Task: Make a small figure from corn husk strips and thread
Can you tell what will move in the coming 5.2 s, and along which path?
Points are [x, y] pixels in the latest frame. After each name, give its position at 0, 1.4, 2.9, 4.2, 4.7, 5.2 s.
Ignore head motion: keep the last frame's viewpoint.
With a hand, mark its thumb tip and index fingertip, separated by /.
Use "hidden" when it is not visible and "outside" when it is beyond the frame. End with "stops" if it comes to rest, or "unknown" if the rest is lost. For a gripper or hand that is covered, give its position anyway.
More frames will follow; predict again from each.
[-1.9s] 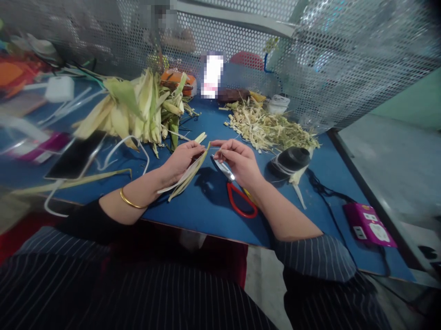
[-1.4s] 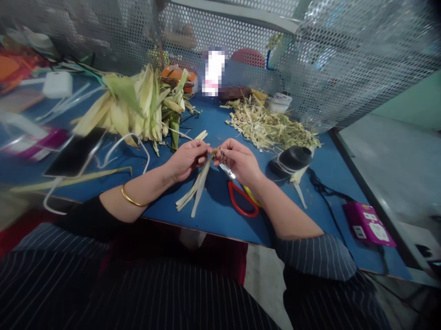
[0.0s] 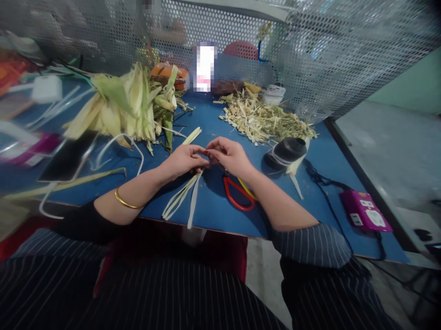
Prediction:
bundle of corn husk strips: [192, 183] [199, 177] [197, 187] [199, 184] stops
left hand: [210, 163]/[211, 157] [203, 148]/[202, 149] [202, 165]/[203, 169] [208, 157]/[207, 159] [207, 156]/[205, 157] [205, 157]/[205, 156]
right hand: [210, 152]/[208, 152] [213, 141]/[217, 147] [210, 155]/[208, 158] [209, 159]/[211, 157] [209, 159]/[212, 163] [208, 163]/[210, 166]

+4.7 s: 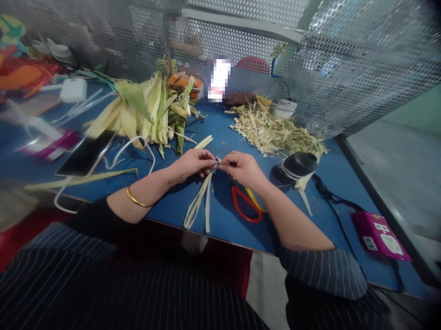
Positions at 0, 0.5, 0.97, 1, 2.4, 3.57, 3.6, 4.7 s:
bundle of corn husk strips: [205, 188] [205, 188] [206, 188] [206, 188] [203, 176] stops
left hand: [217, 164]/[216, 164] [216, 164]/[215, 163] [218, 164]/[217, 162] [218, 164]/[217, 162] [215, 155]/[214, 157] stops
right hand: [219, 167]/[221, 171] [218, 170]/[220, 174] [217, 162]/[216, 161] [217, 162]/[217, 161] [218, 160]/[217, 158] [217, 160]/[219, 160] [218, 160]/[219, 161] [218, 157]/[218, 155]

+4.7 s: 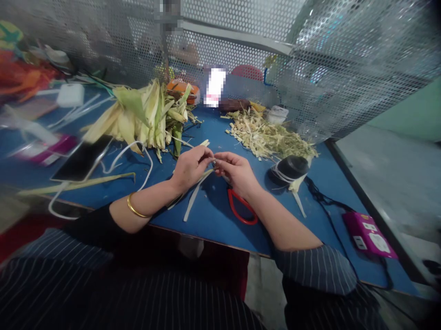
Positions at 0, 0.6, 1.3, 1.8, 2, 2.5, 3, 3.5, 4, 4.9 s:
bundle of corn husk strips: [202, 179] [203, 178] [203, 177] [194, 176] [205, 180] [208, 190] [208, 190] [205, 185] [201, 176] [194, 171]
left hand: [212, 158]/[212, 159] [212, 159]/[213, 160] [212, 158]/[212, 159] [200, 146]/[198, 148] [203, 150]/[200, 151] [213, 158]/[209, 159] [213, 155]/[212, 156] [225, 171]/[217, 167] [219, 160]/[216, 163] [213, 152]/[211, 156]
right hand: [215, 161]/[215, 158] [215, 164]/[213, 163] [216, 165]/[219, 165] [218, 171]/[222, 172] [222, 161]/[226, 163] [220, 158]/[225, 163] [216, 161]/[213, 164] [222, 156]/[223, 159] [226, 153]/[229, 157] [220, 154]/[218, 152]

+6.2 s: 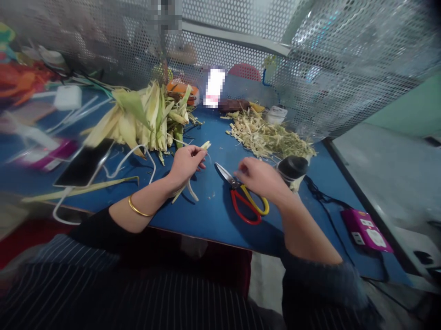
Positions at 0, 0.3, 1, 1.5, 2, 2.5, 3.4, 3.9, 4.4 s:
bundle of corn husk strips: [189, 182] [188, 180] [191, 171] [192, 169] [194, 172] [194, 172] [191, 169] [216, 170] [231, 171]
red and yellow scissors: [238, 190] [238, 189] [237, 180] [236, 187] [236, 186] [235, 187] [250, 158] [245, 158] [245, 158]
left hand: [208, 151]/[206, 156] [208, 151]/[206, 154] [205, 147]/[205, 151] [206, 146]/[206, 148] [209, 150]/[212, 151] [209, 152]/[211, 154] [201, 147]/[204, 148] [225, 142]/[223, 145] [208, 134]/[207, 129]
right hand: [237, 173]/[242, 173] [251, 205]/[247, 190] [245, 178]/[227, 179] [249, 176]/[224, 187] [243, 174]/[219, 187] [239, 175]/[218, 186] [248, 161]/[255, 157] [219, 152]/[215, 162] [229, 153]/[227, 160]

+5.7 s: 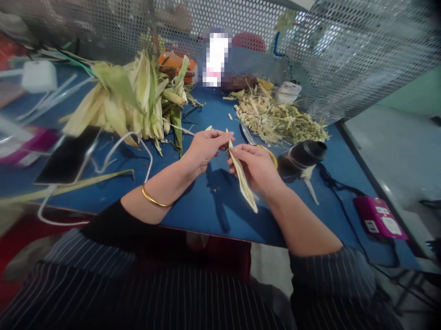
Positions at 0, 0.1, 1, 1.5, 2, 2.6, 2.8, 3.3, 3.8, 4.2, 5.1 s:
bundle of corn husk strips: [240, 171] [245, 170] [231, 142] [221, 134] [221, 132] [237, 142] [249, 138] [235, 147] [225, 150] [229, 145] [231, 158]
left hand: [233, 132]/[233, 141] [231, 128]/[234, 135] [247, 159]/[243, 161] [235, 135]/[235, 135] [240, 141]/[237, 145] [239, 167]/[239, 172] [242, 162]/[248, 166] [232, 148]/[237, 144] [238, 146]/[239, 146] [243, 151]/[246, 152] [246, 167]/[248, 168]
right hand: [232, 148]/[232, 154] [236, 145]/[235, 151] [242, 142]/[243, 147] [245, 141]/[241, 146] [273, 129]/[274, 124] [235, 151]/[243, 151] [246, 144]/[251, 147] [239, 158]/[233, 158] [229, 166]/[219, 168] [243, 149]/[246, 138] [239, 151]/[242, 154]

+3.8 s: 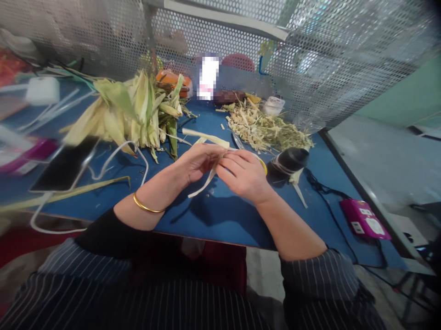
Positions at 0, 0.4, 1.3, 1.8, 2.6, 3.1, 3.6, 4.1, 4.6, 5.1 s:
bundle of corn husk strips: [216, 156] [220, 152] [222, 164] [228, 161] [217, 159] [216, 151] [217, 150] [225, 155] [216, 155] [207, 149]
left hand: [228, 153]/[228, 152] [233, 157]/[235, 158] [236, 172]/[238, 172] [242, 167]/[241, 173] [228, 149]/[228, 154] [223, 140]/[225, 143] [223, 146]/[224, 149] [231, 169]/[235, 175] [227, 151]/[229, 152] [220, 139]/[225, 141]
right hand: [220, 171]/[211, 173] [231, 155]/[234, 145] [229, 157]/[231, 160] [232, 151]/[232, 159] [246, 142]/[242, 140] [238, 148]/[235, 155] [214, 175]/[213, 178] [224, 158]/[228, 157] [224, 168]/[220, 167] [216, 177]/[216, 164]

